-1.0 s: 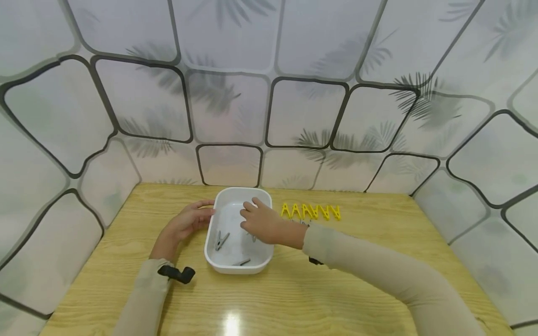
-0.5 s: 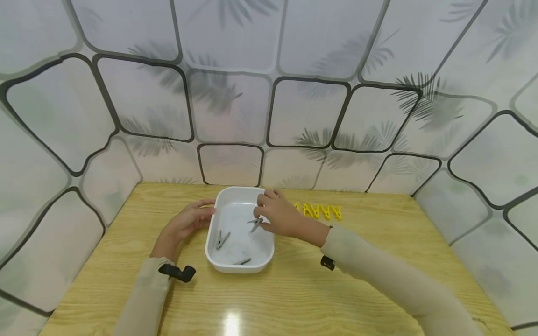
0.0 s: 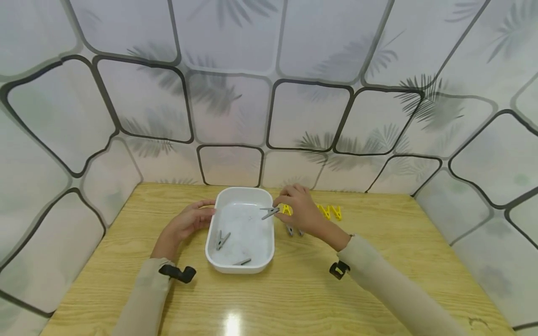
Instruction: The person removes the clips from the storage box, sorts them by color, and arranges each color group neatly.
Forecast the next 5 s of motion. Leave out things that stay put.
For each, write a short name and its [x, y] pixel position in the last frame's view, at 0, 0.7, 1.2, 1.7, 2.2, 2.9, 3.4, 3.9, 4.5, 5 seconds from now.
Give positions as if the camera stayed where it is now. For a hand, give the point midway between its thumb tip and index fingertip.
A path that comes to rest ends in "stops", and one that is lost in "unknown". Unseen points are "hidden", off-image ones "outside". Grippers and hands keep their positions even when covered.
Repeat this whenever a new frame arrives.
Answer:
gray clothespin: [270, 212] [313, 201] [328, 219] [325, 226] [323, 226] [321, 227] [321, 227] hidden hidden hidden
right hand: [274, 212] [316, 205] [330, 222] [326, 232] [323, 233] [321, 235] [321, 231] [320, 220] [287, 204] [248, 211]

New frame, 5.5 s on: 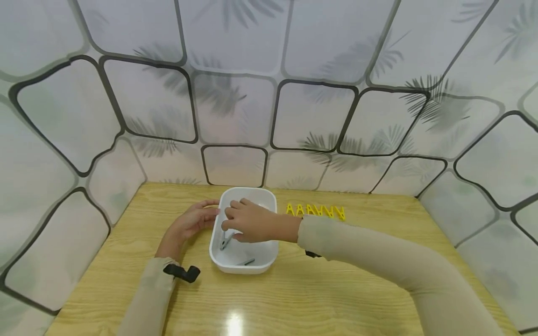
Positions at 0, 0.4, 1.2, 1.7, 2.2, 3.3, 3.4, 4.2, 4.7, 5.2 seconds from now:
gray clothespin: [225, 242] [224, 246] [224, 248] hidden hidden [251, 226] [252, 221] [281, 204] [319, 204] [341, 211]
right hand: [230, 235] [225, 245] [225, 245] [225, 245] [231, 235] [252, 221] [254, 218] [285, 205] [322, 206] [344, 213]

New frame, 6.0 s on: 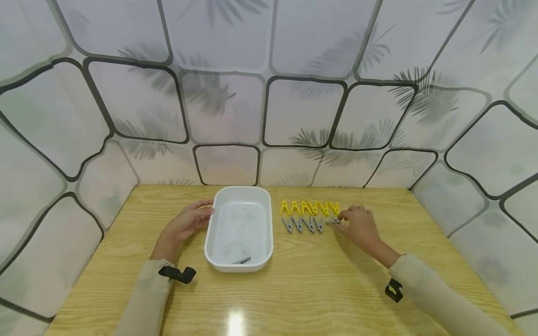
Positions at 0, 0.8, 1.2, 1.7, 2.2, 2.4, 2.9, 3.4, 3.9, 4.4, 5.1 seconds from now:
right hand: [337, 224] [336, 229] [334, 230] [334, 231] [333, 231] [333, 230] [332, 230] [332, 230] [333, 219] [304, 206] [244, 233]

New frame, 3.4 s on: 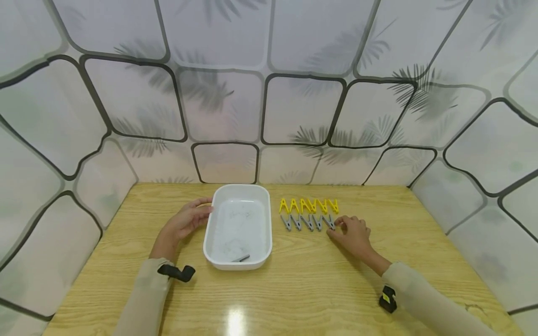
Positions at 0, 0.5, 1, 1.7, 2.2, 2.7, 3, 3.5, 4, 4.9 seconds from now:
gray clothespin: [242, 259] [242, 259] [242, 259] [242, 259] [237, 257] [232, 255] [231, 253] [230, 253] [233, 249] [243, 247]
right hand: [331, 228] [332, 217] [303, 204] [243, 231] [231, 255] [230, 257] [230, 255] [233, 257] [235, 250] [251, 243]

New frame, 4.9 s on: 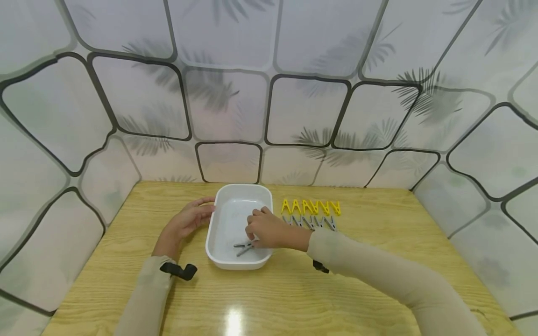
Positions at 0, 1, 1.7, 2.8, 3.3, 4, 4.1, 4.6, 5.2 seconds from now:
gray clothespin: [245, 247] [242, 243] [248, 222] [317, 200] [342, 207] [346, 217] [346, 218] [345, 221] [342, 223]
right hand: [253, 242] [247, 241] [254, 224] [318, 205] [343, 213] [348, 222] [348, 224] [346, 226] [343, 229]

